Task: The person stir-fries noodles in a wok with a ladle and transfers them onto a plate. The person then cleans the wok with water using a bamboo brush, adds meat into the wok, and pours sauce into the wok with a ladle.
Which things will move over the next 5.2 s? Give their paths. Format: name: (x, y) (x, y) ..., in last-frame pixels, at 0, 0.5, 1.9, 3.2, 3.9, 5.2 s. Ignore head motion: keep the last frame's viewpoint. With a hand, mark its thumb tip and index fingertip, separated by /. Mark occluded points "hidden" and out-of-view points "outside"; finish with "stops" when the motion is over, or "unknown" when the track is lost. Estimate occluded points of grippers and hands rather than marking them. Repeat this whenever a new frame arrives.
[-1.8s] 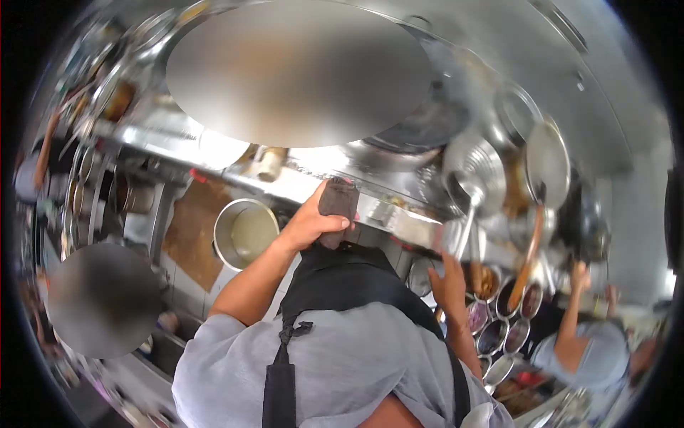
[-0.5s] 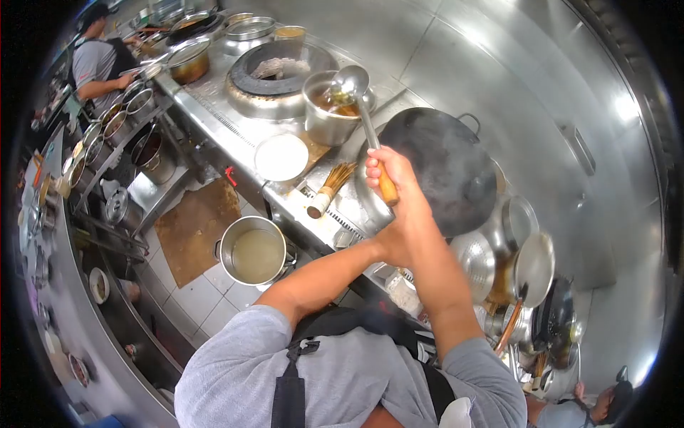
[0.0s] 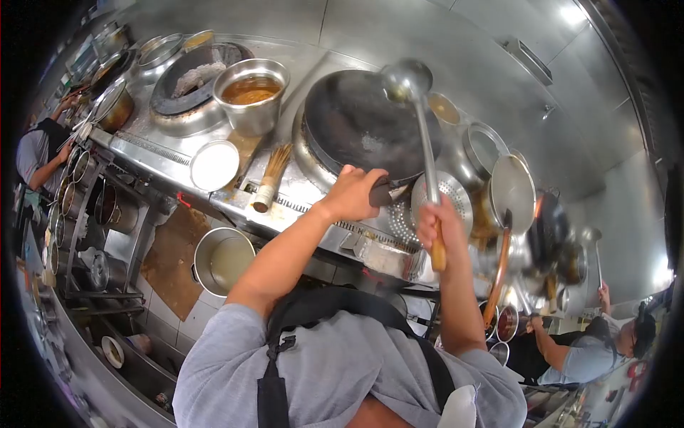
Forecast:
long steel ladle with wooden handle: (426, 150) (411, 191) (400, 196) stops
dark folded cloth: (383, 192) (376, 186) (326, 226) stops
golden fried garlic pieces: hidden hidden (451, 305) (351, 134) stops
left hand: (376, 207)/(386, 175) (379, 207)/(385, 172) (331, 226)/(319, 203) (330, 295)/(335, 291) (272, 301)/(272, 298) (341, 317)/(338, 301)
right hand: (428, 203)/(422, 191) (413, 249)/(424, 224) (443, 312)/(448, 312) (433, 125)/(437, 124) (460, 336)/(461, 326) (471, 325)/(470, 319)

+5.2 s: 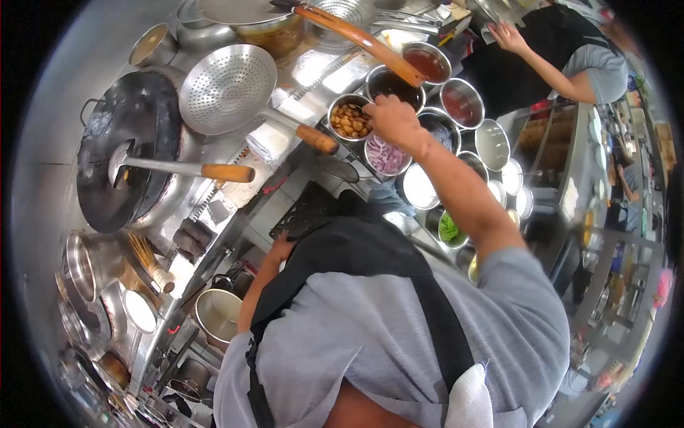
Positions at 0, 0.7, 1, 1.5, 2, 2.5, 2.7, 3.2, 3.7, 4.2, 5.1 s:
long steel ladle with wooden handle: (176, 167) (176, 167) (176, 167) (176, 167) (176, 167) (176, 167) (176, 167) (176, 167) (176, 167) (166, 173) (180, 117)
small steel bowl: hidden hidden hidden hidden hidden outside outside outside outside (247, 390) (61, 188)
meat pieces: hidden hidden hidden hidden hidden outside outside outside outside (249, 390) (126, 162)
left hand: (301, 242)/(289, 232) (274, 284)/(270, 285) (274, 278)/(270, 278) (285, 307)/(286, 300) (313, 319)/(310, 319) (314, 385)/(308, 385) outside outside outside (261, 409)/(261, 405) (68, 192)/(68, 195)
right hand: (379, 119)/(372, 114) (191, 84)/(195, 79) (45, 204)/(40, 182) (372, 219)/(376, 217) (364, 195)/(360, 195) (314, 254)/(313, 252) (307, 277)/(306, 272) (295, 288)/(292, 277) (256, 331)/(241, 321) (238, 206)/(215, 179) (257, 180)/(244, 147)

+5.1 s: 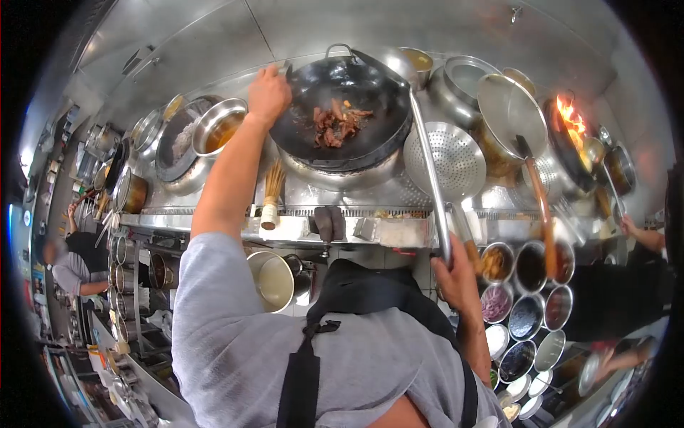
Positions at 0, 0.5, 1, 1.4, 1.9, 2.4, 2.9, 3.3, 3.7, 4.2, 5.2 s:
long steel ladle with wooden handle: (429, 166) (384, 171) (260, 267) (237, 340) (249, 351) (208, 367) (194, 401) (210, 419) (216, 421) (219, 417) (218, 415)
small steel bowl: (282, 75) (229, 203) (233, 426) outside stops
translucent plastic sauce jug: hidden hidden hidden hidden outside outside outside outside outside (197, 423) (196, 421)
left hand: (286, 87)/(282, 87) (221, 239)/(227, 242) outside outside outside outside outside outside outside outside (182, 425)/(182, 424)
right hand: (436, 259)/(446, 231) (393, 243)/(398, 226) (322, 322)/(309, 302) (280, 367)/(271, 356) (272, 372)/(266, 361) (236, 391)/(231, 381) (218, 414)/(216, 406) (220, 426)/(224, 423) outside/(229, 426) (228, 427)/(232, 423) (229, 424)/(232, 422)

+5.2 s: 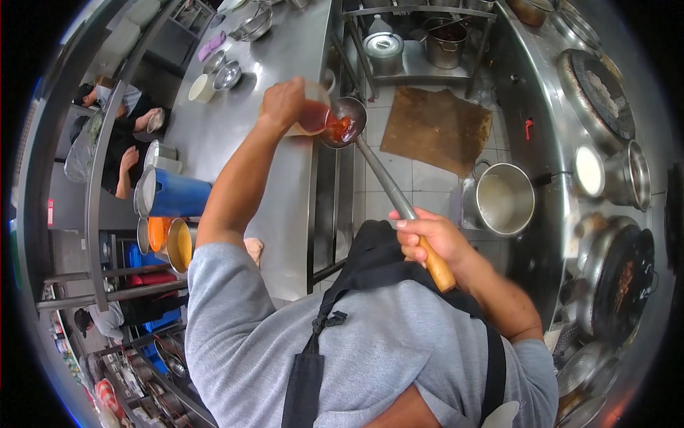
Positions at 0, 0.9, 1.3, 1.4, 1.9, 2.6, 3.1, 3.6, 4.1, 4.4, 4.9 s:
long steel ladle with wooden handle: (385, 180) (383, 178) (379, 176) (377, 172) (372, 145) (620, 250) (615, 356) (620, 352) (632, 335) (622, 345) hidden
translucent plastic sauce jug: (307, 108) (306, 108) (304, 107) (301, 106) (253, 110) (227, 106) stops
left hand: (296, 89)/(295, 88) (299, 87)/(298, 88) (296, 88)/(295, 87) (285, 89)/(282, 87) (230, 118)/(234, 121) (271, 117)/(277, 118) (415, 265)/(411, 261) (456, 262)/(449, 263) (554, 286)/(555, 285) (550, 354)/(553, 357) outside
right hand: (402, 223)/(395, 217) (402, 222)/(395, 215) (401, 218)/(394, 213) (403, 216)/(394, 212) (422, 204)/(402, 192) (590, 295)/(594, 271) (595, 353)/(597, 352) (591, 360)/(597, 355) (585, 355)/(597, 353) (537, 331)/(540, 321) outside

